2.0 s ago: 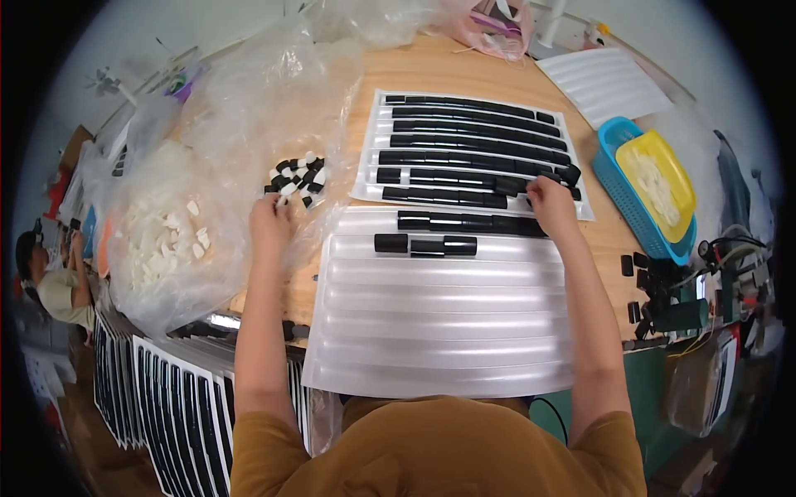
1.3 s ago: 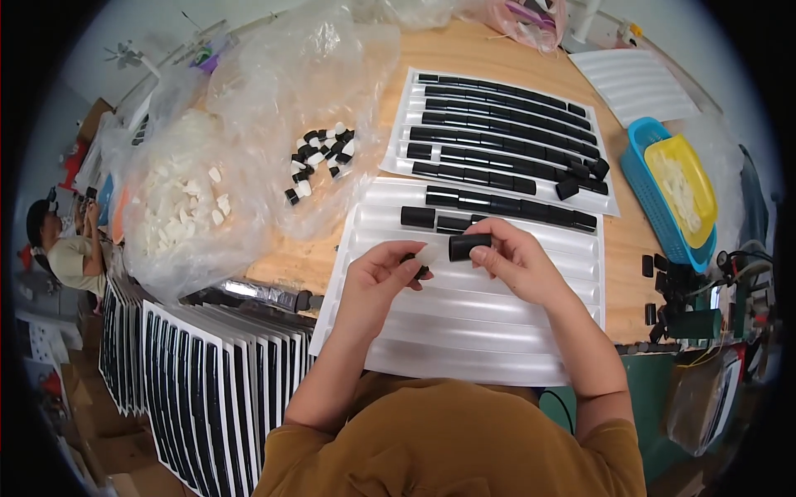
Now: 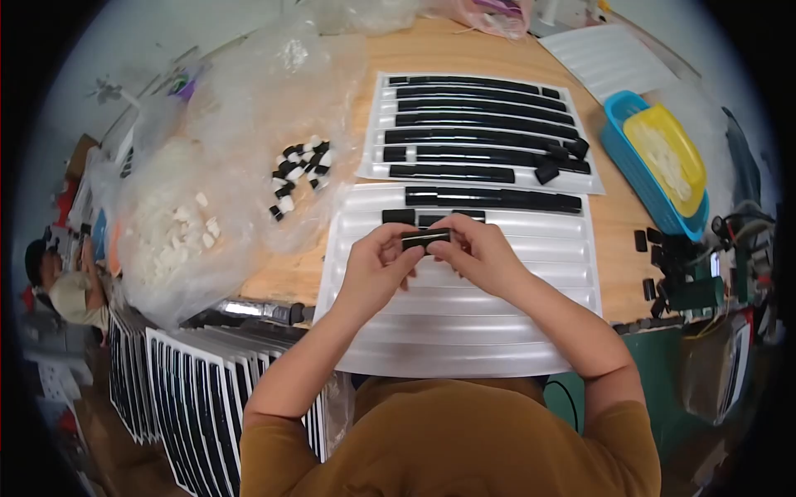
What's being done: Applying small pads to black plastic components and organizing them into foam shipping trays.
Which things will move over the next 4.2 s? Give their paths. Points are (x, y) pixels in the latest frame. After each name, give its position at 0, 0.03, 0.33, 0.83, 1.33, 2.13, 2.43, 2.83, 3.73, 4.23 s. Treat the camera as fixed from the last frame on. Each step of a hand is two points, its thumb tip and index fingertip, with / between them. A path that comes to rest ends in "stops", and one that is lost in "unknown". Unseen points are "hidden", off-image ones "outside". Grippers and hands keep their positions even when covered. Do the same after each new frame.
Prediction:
glossy black plastic shell: (432, 236) (428, 237) (369, 198) (390, 198) stops
glossy black plastic shell: (546, 171) (546, 171) (544, 165) (548, 172) (492, 192) (445, 244) (446, 257) (430, 273) (406, 295) (402, 317)
white insert with black base: hidden hidden hidden (279, 177) (281, 195) (370, 232) (400, 260) (408, 270) (391, 300) (390, 328)
left hand: (408, 238)/(413, 237) (406, 237)/(410, 232) (363, 189)/(364, 187) (295, 189)/(288, 187) (292, 197)/(284, 203) (374, 243)/(356, 203) (390, 263)/(390, 242) (414, 274)/(414, 251) (348, 238)/(390, 226) (349, 254)/(403, 251)
right hand: (433, 250)/(432, 231) (435, 247)/(433, 227) (538, 167)/(554, 155) (548, 170)/(564, 164) (498, 197)/(498, 183) (450, 257)/(440, 239) (452, 267)/(443, 253) (437, 285)/(433, 270) (424, 300)/(413, 287) (416, 326)/(401, 312)

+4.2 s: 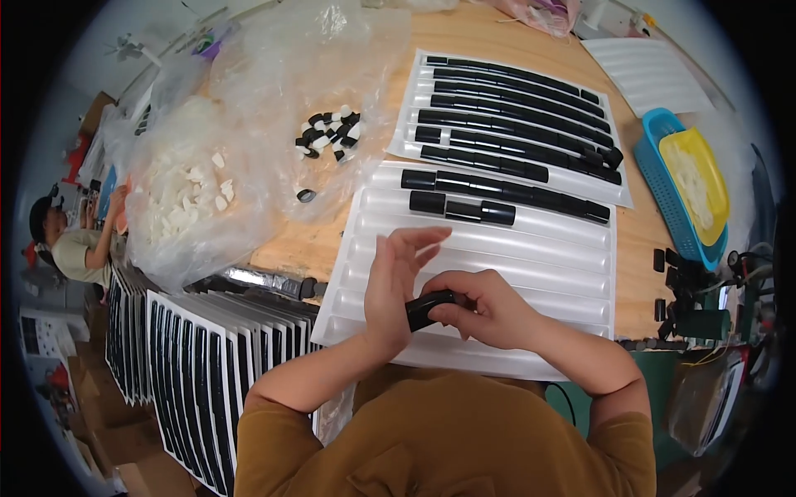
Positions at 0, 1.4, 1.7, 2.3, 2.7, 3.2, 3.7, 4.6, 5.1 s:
glossy black plastic shell: (433, 308) (396, 176) stops
glossy black plastic shell: (536, 173) (532, 170) (556, 156) (465, 251) (465, 260) (423, 324) (396, 189) hidden hidden
assembled black plastic case: (428, 203) (428, 203) (428, 203) (428, 203) (428, 203) (428, 203) (428, 203) (518, 217) (551, 224)
assembled black plastic case: (463, 210) (463, 210) (463, 210) (463, 210) (463, 210) (463, 210) (463, 210) (497, 215) (580, 235)
assembled black plastic case: (498, 212) (498, 212) (498, 212) (498, 212) (498, 212) (498, 212) (512, 216) (531, 220) (602, 239)
white insert with black base: (306, 196) (311, 193) (304, 184) (438, 254) (436, 261) (402, 332) (378, 187) hidden hidden
left hand: (382, 234)/(436, 238) (308, 196)/(304, 190) (310, 187)/(316, 177) (432, 266)/(437, 232) (439, 277)/(442, 243) (385, 248)/(408, 212) (385, 188)/(389, 176) (373, 202)/(373, 201) (370, 203)/(371, 202)
right hand: (438, 316)/(425, 300) (531, 163)/(547, 162) (547, 157)/(556, 155) (470, 258)/(467, 246) (468, 274)/(464, 259) (423, 335)/(416, 320) (456, 170)/(469, 174) (411, 238)/(410, 213) (503, 253)/(498, 222)

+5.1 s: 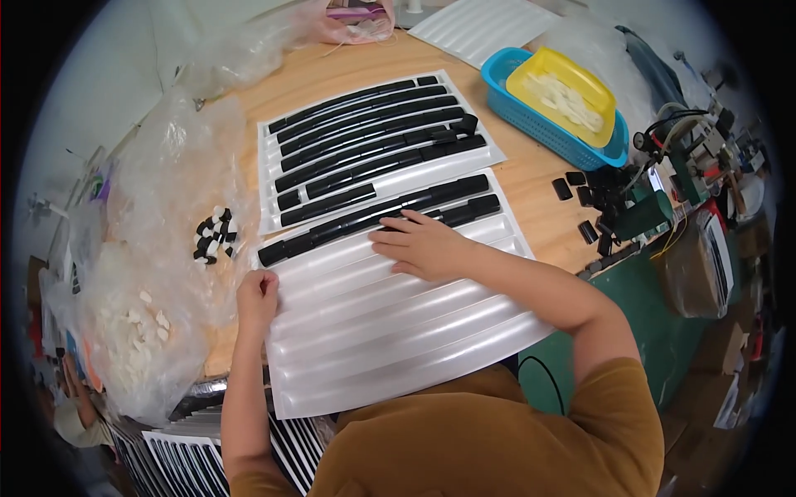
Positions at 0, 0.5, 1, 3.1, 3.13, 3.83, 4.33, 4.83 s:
glossy black plastic shell: (362, 191) (364, 194) (362, 195) (302, 265) (307, 265) (319, 260) stops
glossy black plastic shell: (338, 200) (338, 200) (338, 200) (338, 200) (338, 200) (337, 203) (316, 259) (319, 278)
assembled black plastic case: (432, 219) (404, 229) (404, 229) hidden hidden hidden hidden hidden
white insert with black base: hidden hidden hidden hidden hidden (219, 251) (274, 277) (293, 296)
left hand: (271, 283)/(272, 281) (199, 263)/(201, 260) (233, 248)/(218, 248) (217, 235)/(215, 227) (222, 232)/(220, 224) (231, 249)/(220, 240) (272, 288)/(263, 271) (302, 310)/(287, 289)
right hand: (394, 270)/(377, 246) (367, 200)/(364, 187) (367, 200)/(367, 181) (331, 263)/(325, 250) (335, 261)/(330, 249) (332, 206)/(352, 192) (314, 262)/(306, 250) (322, 289)/(311, 276)

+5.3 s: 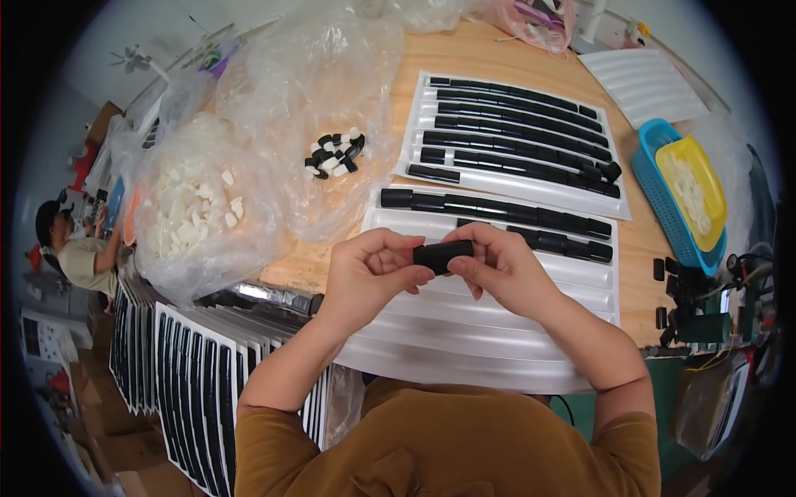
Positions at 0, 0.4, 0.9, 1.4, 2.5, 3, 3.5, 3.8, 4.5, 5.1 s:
glossy black plastic shell: (448, 255) (445, 251) (406, 347) (406, 220) (449, 229) (449, 229) (449, 229) (449, 229) hidden hidden
glossy black plastic shell: (446, 176) (446, 176) (446, 176) (446, 176) (446, 179) (417, 220) (420, 240) (408, 260) (389, 221) (430, 231)
white insert with black base: (420, 256) (418, 254) (377, 353) (390, 220) hidden hidden hidden hidden hidden hidden
white insert with black base: hidden hidden hidden hidden (376, 207) (387, 223) (396, 242) (393, 266) (377, 223) hidden
left hand: (424, 271)/(421, 244) (424, 268)/(417, 242) (342, 274)/(360, 225) (334, 171)/(335, 159) (370, 213)/(370, 199) (381, 231)/(383, 211) (401, 257)/(407, 231) (388, 249)/(398, 233) (321, 177)/(320, 166) (318, 182)/(318, 175)
right hand: (453, 265)/(445, 249) (450, 263)/(442, 247) (409, 355)/(400, 336) (412, 230)/(411, 213) (448, 186)/(458, 173) (425, 228)/(418, 213) (427, 251)/(418, 232) (418, 270)/(410, 257) (397, 228)/(398, 215) (436, 182)/(437, 177)

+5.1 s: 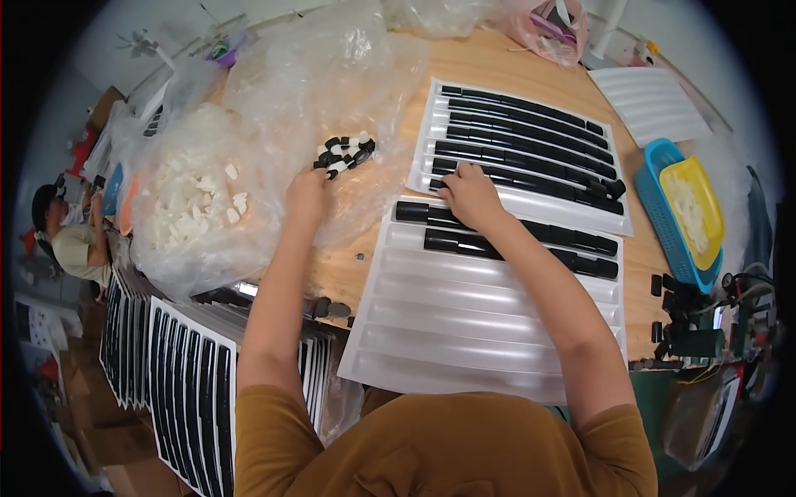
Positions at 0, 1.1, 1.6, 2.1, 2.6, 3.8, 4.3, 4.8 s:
glossy black plastic shell: (439, 186) (430, 247) (431, 270) (398, 311) (404, 237) (424, 239) stops
glossy black plastic shell: (597, 188) (597, 188) (597, 188) (597, 188) (597, 188) (578, 189) (512, 268) (507, 291)
white insert with black base: (320, 170) (392, 248) (407, 270) (381, 318) (393, 237) hidden hidden hidden
white insert with black base: hidden hidden hidden hidden hidden (363, 198) (478, 269) (476, 294)
left hand: (325, 183)/(325, 176) (383, 263)/(382, 226) (407, 286)/(410, 257) (362, 241)/(388, 215) (313, 180)/(315, 176) (358, 206)/(357, 188) (472, 281)/(479, 253) (477, 305)/(490, 277)
right hand: (446, 191)/(447, 185) (438, 250)/(428, 238) (435, 280)/(426, 268) (400, 321)/(389, 305) (415, 243)/(412, 228) (584, 190)/(574, 179) (517, 277)/(508, 258) (514, 304)/(506, 282)

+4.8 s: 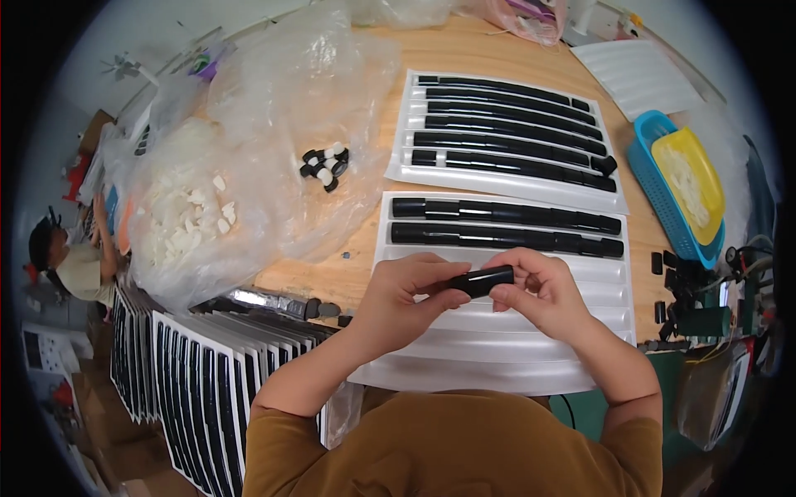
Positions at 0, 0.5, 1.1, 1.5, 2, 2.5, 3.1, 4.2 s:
glossy black plastic shell: (488, 280) (462, 304) (475, 286) (612, 273) stops
glossy black plastic shell: (604, 165) (604, 165) (604, 165) (604, 165) (609, 165) (588, 172) (509, 272) (471, 334)
white insert with black base: (456, 285) (441, 310) (452, 290) (597, 269) hidden hidden hidden hidden
white insert with black base: hidden hidden hidden hidden (305, 163) (329, 177) (467, 281) hidden
left hand: (458, 297)/(469, 267) (451, 274)/(458, 228) (383, 181)/(369, 162) (323, 178)/(316, 175) (310, 165)/(309, 165) (343, 186)/(340, 178) (465, 291)/(476, 272) (466, 284)/(482, 231)
right hand: (497, 293)/(487, 271) (475, 318)/(463, 293) (485, 295)/(476, 274) (614, 274)/(625, 267) (606, 169)/(615, 162) (584, 174)/(586, 165) (513, 284)/(505, 262) (475, 343)/(459, 326)

